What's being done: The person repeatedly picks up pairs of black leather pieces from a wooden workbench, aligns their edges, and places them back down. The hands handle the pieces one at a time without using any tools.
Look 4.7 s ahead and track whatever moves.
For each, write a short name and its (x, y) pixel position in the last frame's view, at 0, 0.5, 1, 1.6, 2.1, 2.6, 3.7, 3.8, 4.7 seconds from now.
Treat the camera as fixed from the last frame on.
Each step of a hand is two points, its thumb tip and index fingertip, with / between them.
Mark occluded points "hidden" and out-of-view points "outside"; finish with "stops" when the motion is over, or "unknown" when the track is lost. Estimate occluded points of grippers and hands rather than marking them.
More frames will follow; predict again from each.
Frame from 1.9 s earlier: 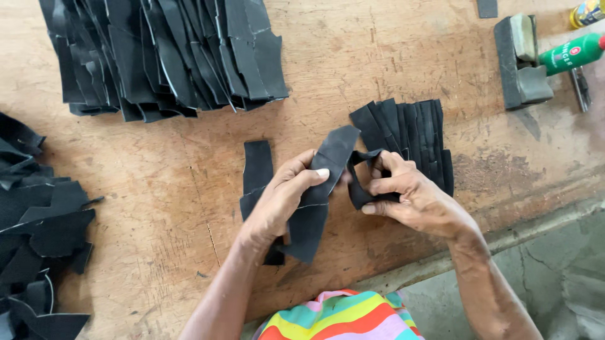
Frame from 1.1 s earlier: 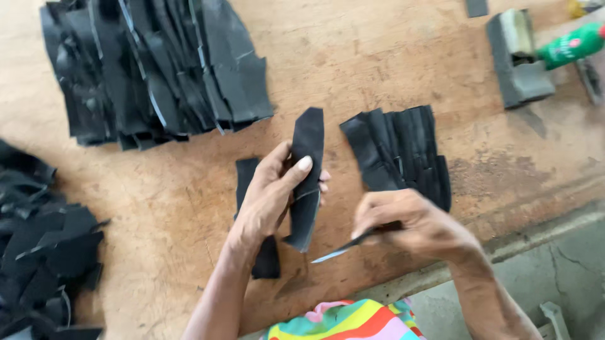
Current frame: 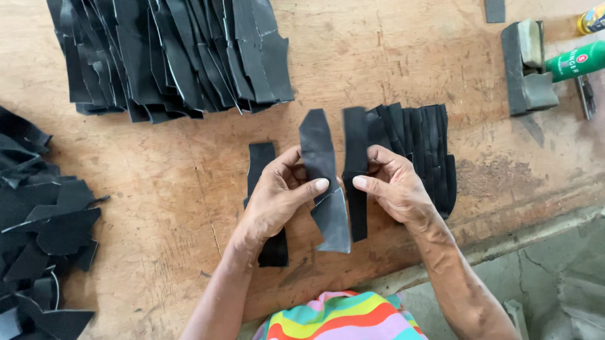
right hand: (356, 179)/(353, 161) (359, 175)/(359, 163) (356, 180)/(356, 165) (354, 181)/(355, 167) (355, 183)/(354, 172) (356, 186)/(350, 173) (345, 185)/(342, 170) stops

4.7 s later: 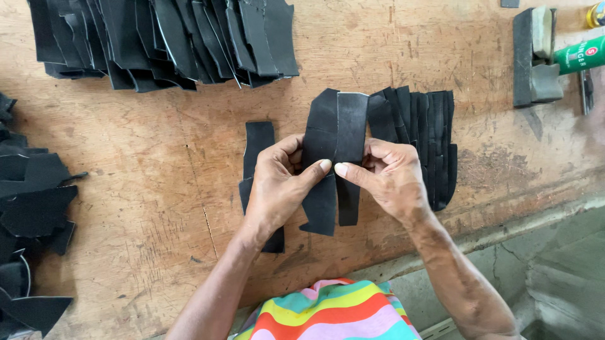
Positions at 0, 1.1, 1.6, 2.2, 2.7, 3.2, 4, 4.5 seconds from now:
left hand: (329, 162)/(329, 143) (326, 158)/(320, 138) (332, 165)/(332, 148) (331, 163)/(326, 139) (331, 160)/(323, 136) (329, 158)/(326, 140) (323, 152)/(330, 142) (327, 166)/(330, 142)
right hand: (341, 170)/(341, 154) (339, 166)/(335, 145) (347, 170)/(340, 155) (348, 165)/(339, 149) (347, 159)/(339, 143) (346, 161)/(338, 145) (347, 162)/(340, 149) (352, 168)/(349, 157)

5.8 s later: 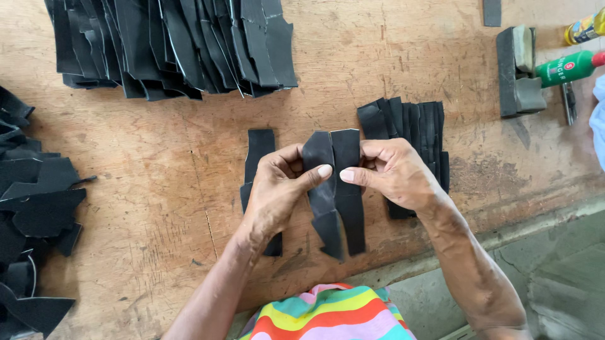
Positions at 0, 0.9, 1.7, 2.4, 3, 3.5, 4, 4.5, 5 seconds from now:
wide black leather piece with pointed end: (321, 189) (320, 193) (314, 196) (317, 197) (320, 201) (318, 202) (317, 204) stops
narrow black leather strip: (349, 189) (347, 192) (341, 197) (344, 197) (346, 200) (345, 202) (344, 204) (340, 208) (340, 208)
left hand: (328, 170)/(328, 159) (328, 167)/(326, 155) (328, 164)/(324, 142) (330, 165)/(326, 146) (330, 165)/(325, 139) (331, 163)/(328, 137) (331, 168)/(328, 139) (329, 166)/(327, 142) (328, 166)/(328, 148)
right hand: (347, 176)/(340, 166) (343, 173)/(341, 165) (344, 161)/(341, 151) (346, 159)/(344, 150) (347, 163)/(343, 155) (347, 160)/(344, 149) (347, 160)/(343, 154) (344, 165)/(342, 156) (342, 166)/(340, 159)

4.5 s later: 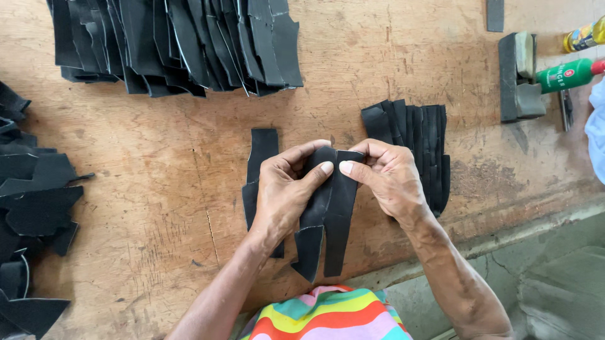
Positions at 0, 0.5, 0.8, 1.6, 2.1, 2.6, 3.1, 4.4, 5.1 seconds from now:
wide black leather piece with pointed end: (315, 208) (315, 208) (316, 208) (316, 209) (320, 211) (331, 208) (326, 214) (357, 176) (355, 167)
narrow black leather strip: (340, 210) (341, 209) (342, 209) (343, 209) (347, 210) (356, 205) (350, 208) (326, 174) (324, 173)
left hand: (331, 167)/(329, 143) (329, 167)/(329, 149) (329, 167)/(329, 150) (330, 167)/(331, 151) (326, 163)/(332, 163) (325, 161)/(330, 161) (333, 174)/(330, 160) (336, 182)/(332, 160) (333, 169)/(319, 160)

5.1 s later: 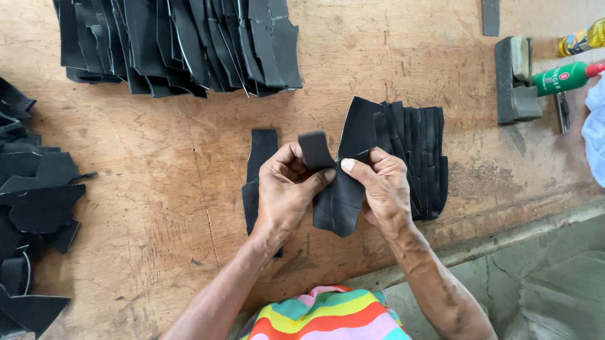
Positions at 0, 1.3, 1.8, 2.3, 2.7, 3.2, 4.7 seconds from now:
wide black leather piece with pointed end: (354, 168) (350, 171) (348, 169) (349, 173) (350, 177) (351, 187) (353, 195)
narrow black leather strip: (323, 175) (320, 165) (319, 160) (321, 163) (322, 169) (321, 182) (326, 190)
left hand: (332, 171)/(319, 161) (330, 168)/(326, 150) (327, 164)/(324, 147) (327, 165)/(323, 149) (331, 172)/(332, 152) (328, 172)/(329, 150) (334, 179)/(336, 151)
right hand: (347, 164)/(348, 162) (344, 171)/(340, 156) (346, 164)/(339, 153) (344, 167)/(345, 164) (344, 172)/(347, 170) (344, 176)/(339, 172) (351, 177)/(346, 171)

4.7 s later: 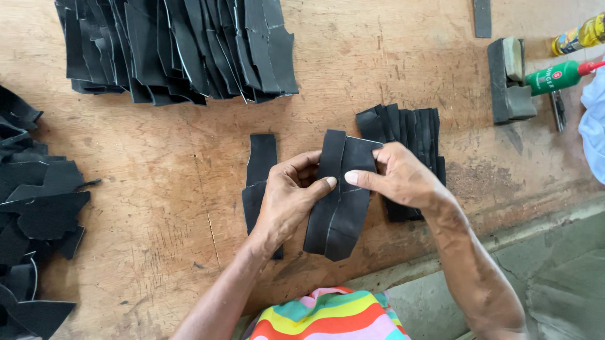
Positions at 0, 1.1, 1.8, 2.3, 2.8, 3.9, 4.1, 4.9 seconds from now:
wide black leather piece with pointed end: (353, 196) (354, 195) (353, 204) (355, 205) (351, 208) (343, 215) stops
narrow black leather strip: (325, 193) (325, 192) (325, 203) (327, 204) (324, 207) (316, 210) stops

